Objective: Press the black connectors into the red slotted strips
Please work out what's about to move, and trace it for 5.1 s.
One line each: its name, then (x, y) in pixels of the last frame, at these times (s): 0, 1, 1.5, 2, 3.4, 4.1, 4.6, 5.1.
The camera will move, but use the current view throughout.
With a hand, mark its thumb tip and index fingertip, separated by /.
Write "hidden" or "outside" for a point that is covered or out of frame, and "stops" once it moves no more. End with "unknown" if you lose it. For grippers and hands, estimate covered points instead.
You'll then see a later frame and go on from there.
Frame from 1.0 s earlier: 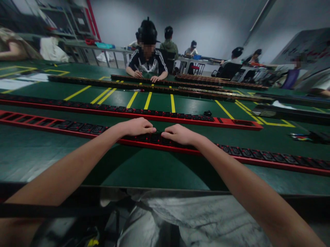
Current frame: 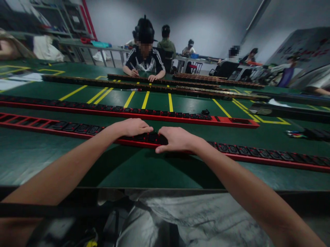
red slotted strip with black connectors: (165, 143) (189, 147) stops
left hand: (153, 129)/(143, 135) (153, 135)/(141, 137) (154, 136)/(142, 137) (150, 137)/(141, 138) (156, 136)/(140, 138) (157, 138)/(141, 138) (156, 133)/(143, 137) (156, 133)/(143, 137)
right hand: (155, 149)/(161, 139) (169, 153)/(170, 142) (165, 139)/(177, 141) (165, 139)/(178, 141) (163, 138)/(176, 141) (159, 136)/(173, 142) stops

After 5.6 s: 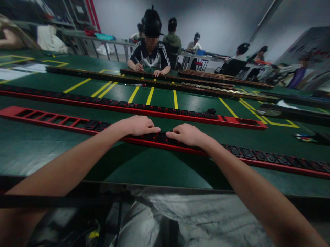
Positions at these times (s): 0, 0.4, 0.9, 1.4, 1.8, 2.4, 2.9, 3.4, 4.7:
right hand: (165, 134)/(178, 141) (165, 134)/(177, 141) (165, 134)/(177, 141) (165, 134)/(177, 141) (165, 134)/(177, 141) (165, 134)/(178, 141) (165, 134)/(177, 141) (165, 134)/(177, 141) (164, 151)/(167, 138)

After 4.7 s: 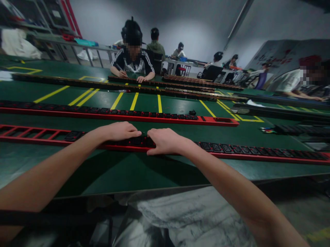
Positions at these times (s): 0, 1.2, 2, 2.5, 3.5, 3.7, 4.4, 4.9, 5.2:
red slotted strip with black connectors: (178, 146) (185, 147) stops
left hand: (141, 134)/(132, 140) (145, 135)/(136, 140) (141, 133)/(132, 138) (141, 133)/(131, 138) (139, 135)/(127, 137) (131, 130)/(118, 131) (128, 128)/(117, 133) (129, 127)/(116, 130) (135, 129)/(122, 133)
right hand: (147, 154)/(150, 140) (142, 139)/(153, 142) (137, 138)/(150, 141) stops

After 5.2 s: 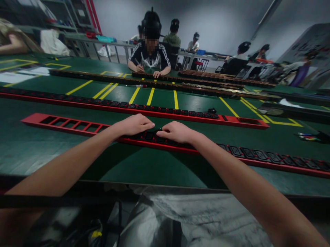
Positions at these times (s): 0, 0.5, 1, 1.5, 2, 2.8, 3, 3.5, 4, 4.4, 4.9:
left hand: (153, 125)/(141, 129) (155, 129)/(143, 132) (155, 133)/(144, 135) (155, 135)/(144, 136) stops

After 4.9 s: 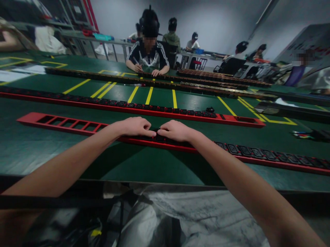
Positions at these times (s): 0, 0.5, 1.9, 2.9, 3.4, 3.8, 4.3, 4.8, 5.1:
red slotted strip with black connectors: (205, 145) (204, 145) (134, 131) (137, 124) (140, 122) (138, 120) (139, 117) (138, 118) (134, 118)
left hand: (155, 135)/(142, 134) (156, 133)/(146, 135) (84, 130)/(89, 117) (112, 125)/(106, 116) (110, 124)/(105, 114) (110, 122)/(103, 113) (115, 120)/(108, 112) (113, 115)/(110, 110) (107, 106)/(109, 99)
right hand: (157, 131)/(165, 137) (158, 127)/(166, 136) (130, 140)/(138, 128) (184, 135)/(188, 127) (181, 134)/(185, 125) (183, 132)/(187, 123) (184, 129)/(187, 120) (185, 126)/(188, 119) (192, 112)/(193, 109)

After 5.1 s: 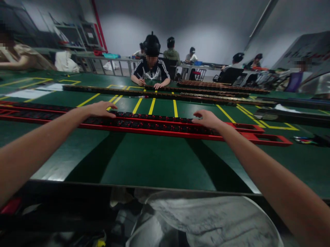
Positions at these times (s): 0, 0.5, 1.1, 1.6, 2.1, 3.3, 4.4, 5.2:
red slotted strip with black connectors: (142, 127) (142, 127) (142, 127) (142, 127) (142, 127) (155, 113) (152, 108) (155, 107)
red slotted strip with black connectors: (142, 117) (140, 117) (132, 115) (127, 141) (132, 149) (147, 150) stops
left hand: (115, 118)/(116, 112) (107, 119)/(113, 113) (88, 117)/(94, 104) (86, 143)/(94, 131) (97, 144)/(101, 136) (126, 106)/(122, 105) (127, 110)/(124, 103) (134, 110)/(126, 102)
right hand: (192, 122)/(192, 118) (189, 127)/(189, 123) (213, 131)/(212, 121) (217, 158)/(215, 145) (206, 158)/(204, 150) unknown

